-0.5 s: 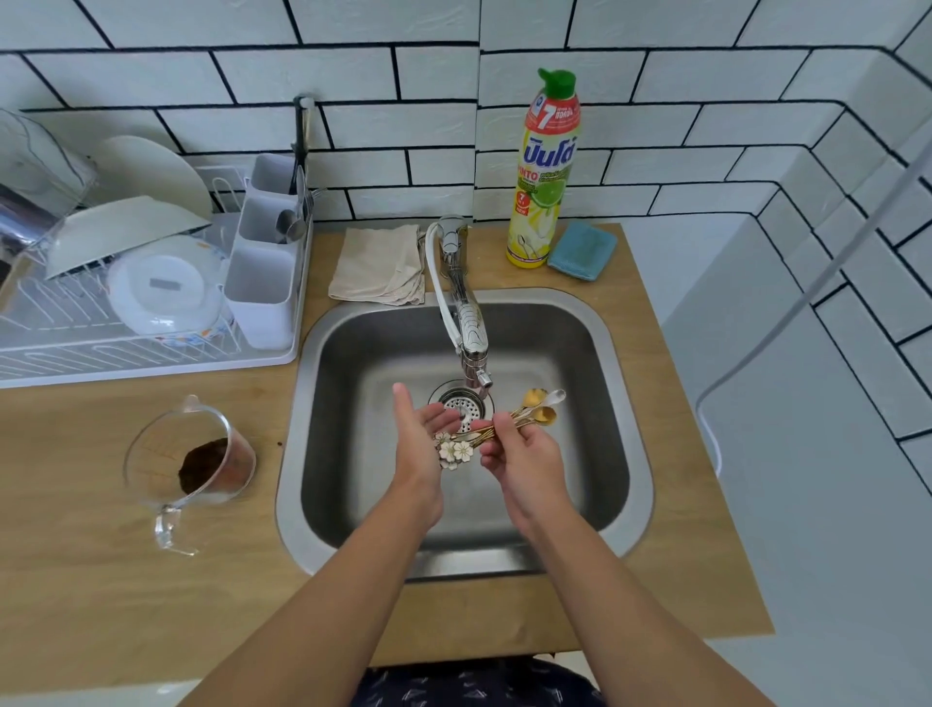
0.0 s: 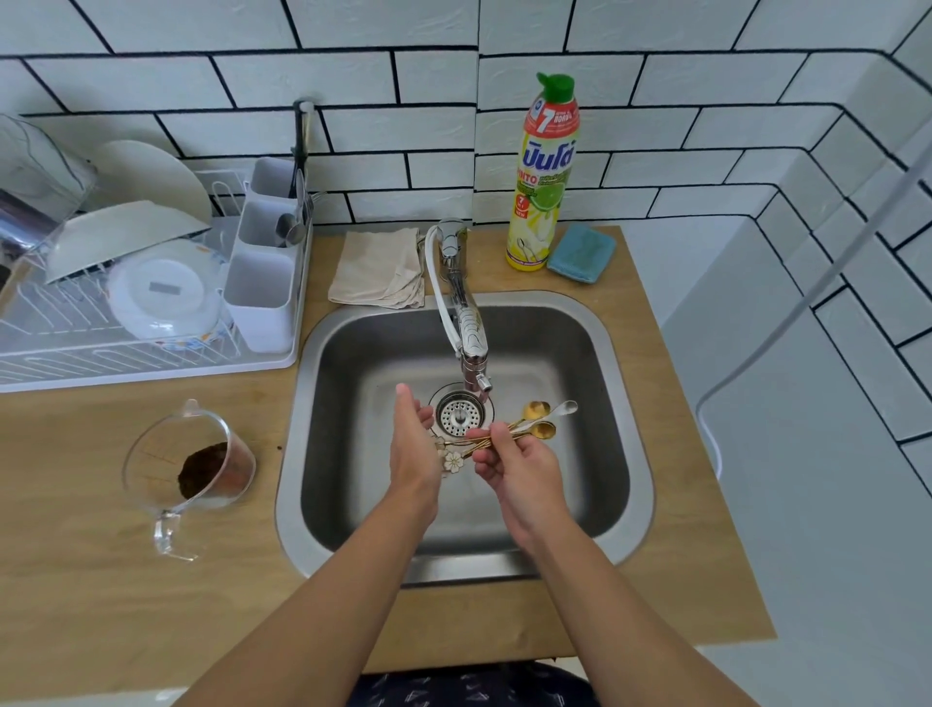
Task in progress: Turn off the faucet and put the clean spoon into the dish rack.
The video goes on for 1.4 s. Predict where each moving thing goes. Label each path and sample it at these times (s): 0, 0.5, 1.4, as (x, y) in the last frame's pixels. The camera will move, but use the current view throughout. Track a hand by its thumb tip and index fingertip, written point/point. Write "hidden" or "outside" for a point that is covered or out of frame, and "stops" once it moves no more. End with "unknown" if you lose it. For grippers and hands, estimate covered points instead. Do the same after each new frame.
bunch of gold and silver flower-handled spoons: (505, 433) (565, 358) (288, 261)
left hand: (404, 385)/(438, 399) (339, 327)/(373, 322) (192, 222)/(229, 224)
right hand: (495, 425)/(473, 433) (562, 346)/(534, 356) (270, 279)/(294, 268)

